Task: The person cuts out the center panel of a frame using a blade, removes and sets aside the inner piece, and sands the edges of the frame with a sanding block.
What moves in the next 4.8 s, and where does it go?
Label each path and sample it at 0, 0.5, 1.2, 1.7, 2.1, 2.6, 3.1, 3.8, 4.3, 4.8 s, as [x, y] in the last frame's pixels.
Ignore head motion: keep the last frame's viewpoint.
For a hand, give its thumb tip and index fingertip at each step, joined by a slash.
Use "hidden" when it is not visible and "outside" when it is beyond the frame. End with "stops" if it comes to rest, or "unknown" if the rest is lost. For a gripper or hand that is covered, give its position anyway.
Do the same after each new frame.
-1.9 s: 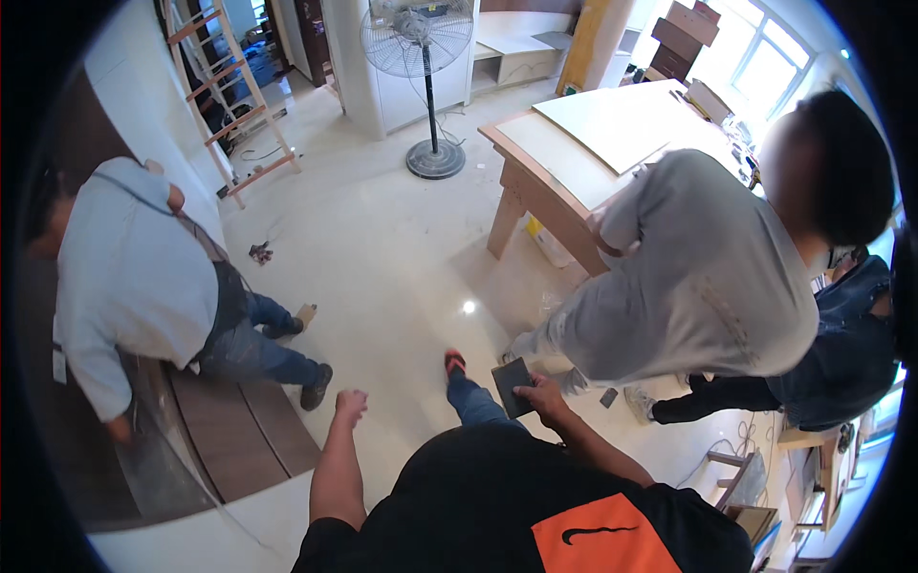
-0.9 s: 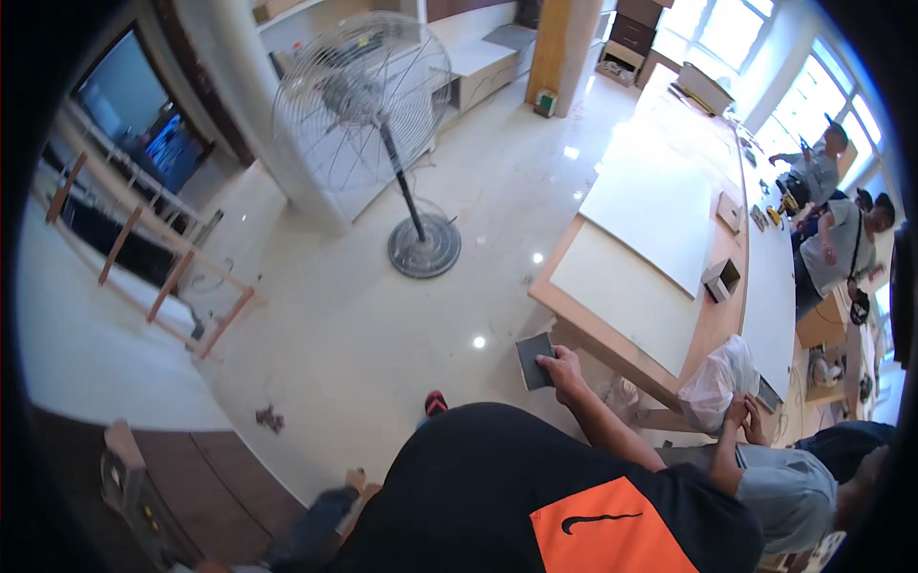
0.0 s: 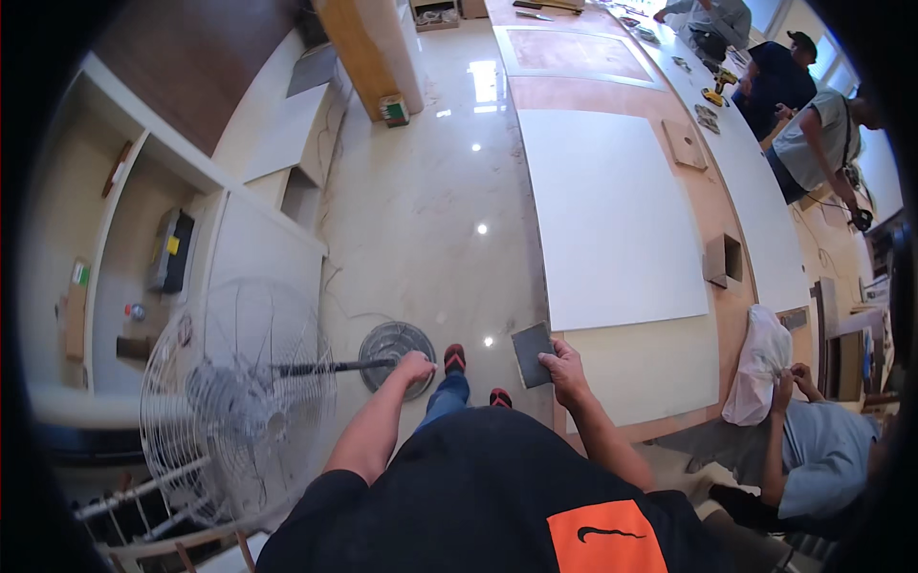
dark gray sanding block: [534, 355] [525, 285] [486, 137] [508, 104] [488, 90] [463, 63] [492, 32] [517, 57] stops
left hand: [436, 363]/[426, 363] [469, 240]/[467, 244] [486, 118]/[499, 133] [516, 95]/[521, 103] [503, 86]/[506, 93] [470, 57]/[471, 61] [497, 30]/[500, 34] [517, 52]/[521, 58] [505, 52]/[511, 63] [508, 53]/[514, 63]
right hand: [539, 351]/[537, 339] [534, 281]/[542, 275] [494, 141]/[499, 141] [511, 127]/[509, 132] [499, 106]/[502, 115] [507, 79]/[527, 72] [511, 81]/[526, 77] [516, 92]/[518, 100] [512, 79]/[515, 89] [516, 72]/[515, 82]

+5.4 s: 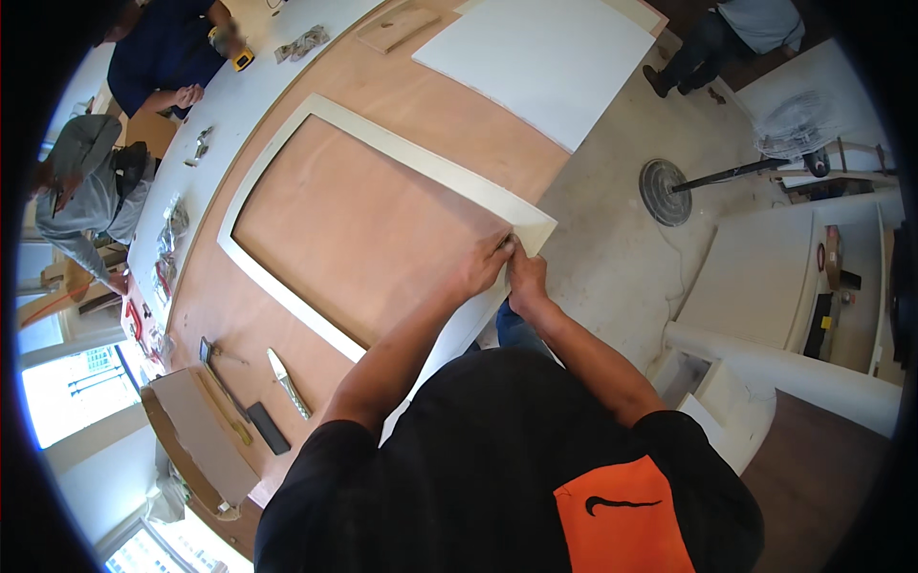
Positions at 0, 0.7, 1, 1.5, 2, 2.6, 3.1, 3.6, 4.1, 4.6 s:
dark gray sanding block: [506, 242] [501, 254] [502, 241] [512, 223] [488, 269] [458, 306] [451, 313] [456, 301] [470, 272] [484, 221]
left hand: [506, 245]/[510, 231] [509, 251]/[513, 229] [510, 243]/[512, 224] [515, 230]/[518, 214] [496, 267]/[500, 247] [472, 297]/[475, 279] [462, 306]/[462, 286] [466, 296]/[467, 279] [477, 267]/[474, 244] [484, 243]/[478, 216]
right hand: [515, 229]/[509, 236] [534, 211]/[532, 214] [530, 212]/[525, 216] [534, 203]/[530, 208] [539, 205]/[535, 211] [541, 189]/[536, 200] [531, 193]/[526, 204] [513, 224]/[511, 224] [504, 212]/[503, 216] [500, 203]/[497, 206]

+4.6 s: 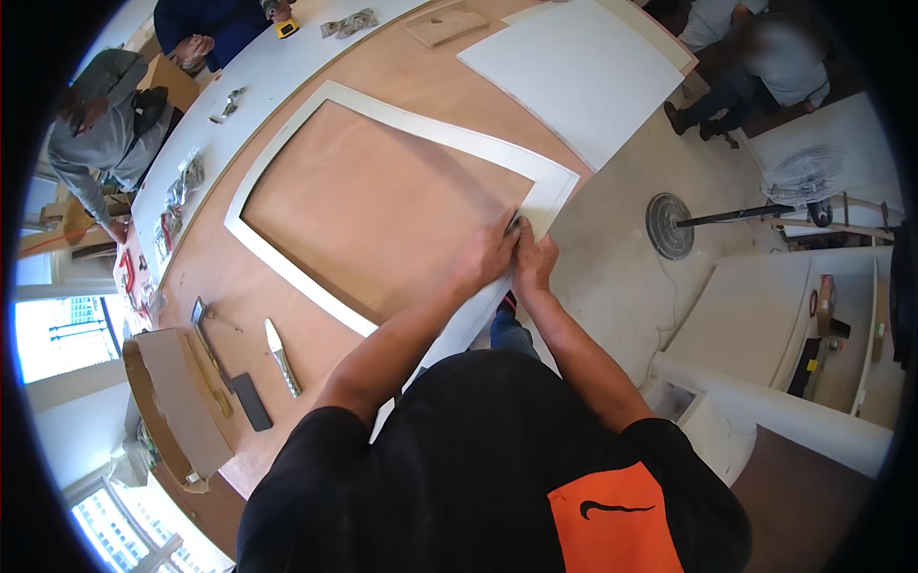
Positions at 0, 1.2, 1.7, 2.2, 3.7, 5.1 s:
dark gray sanding block: [511, 223] [459, 285] [481, 282] [495, 263] [502, 249] [506, 256]
cream rectangular open frame: [382, 212] [377, 214] [376, 208] [371, 194] stops
left hand: [508, 244]/[504, 217] [469, 297]/[471, 280] [480, 294]/[482, 271] [487, 267]/[493, 256] [500, 264]/[496, 258] [502, 264]/[500, 255]
right hand: [527, 209]/[522, 211] [494, 259]/[487, 261] [496, 265]/[496, 265] [506, 241]/[503, 241] [509, 256]/[500, 256] [522, 244]/[516, 248]

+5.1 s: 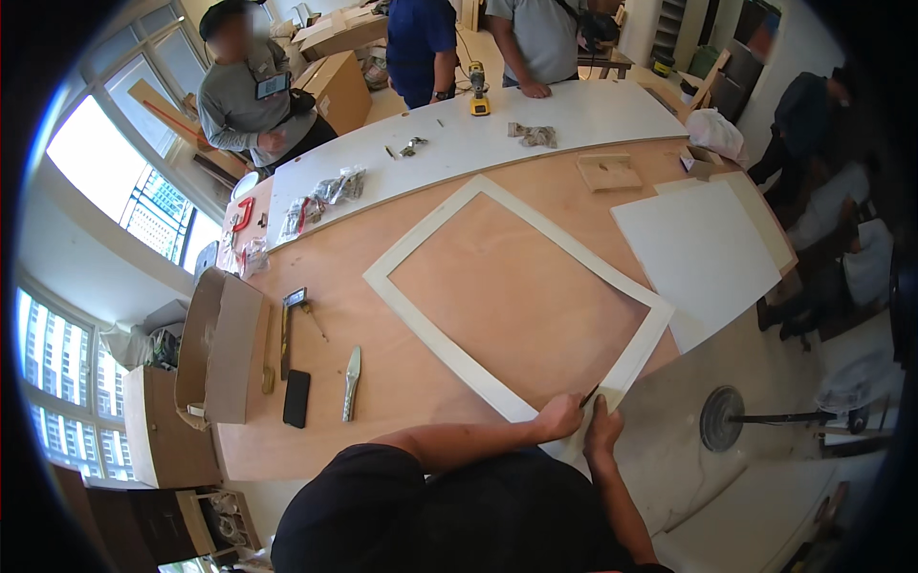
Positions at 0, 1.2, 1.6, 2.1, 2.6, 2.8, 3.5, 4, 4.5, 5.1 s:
dark gray sanding block: [588, 397] [522, 376] [579, 398] [608, 386] [547, 387] [525, 397] [533, 390] [600, 375] [612, 366] [601, 368]
cream rectangular open frame: [514, 298] [518, 307] [534, 324] [537, 323] [497, 336] [479, 341] [483, 335] [525, 338] [524, 335] [512, 334]
left hand: [583, 402]/[583, 394] [513, 378]/[519, 372] [570, 396]/[580, 385] [600, 394]/[603, 381] [543, 390]/[542, 381] [522, 397]/[522, 388] [531, 391]/[530, 383] [600, 381]/[609, 364] [612, 370]/[623, 350] [600, 372]/[613, 351]
right hand: [606, 393]/[598, 394] [621, 387]/[617, 378] [685, 362]/[679, 354] [685, 307]/[677, 300] [623, 305]/[617, 306] [604, 315]/[598, 318] [642, 340]/[616, 333] [668, 331]/[652, 341] [663, 328]/[648, 341] [653, 328]/[641, 341]

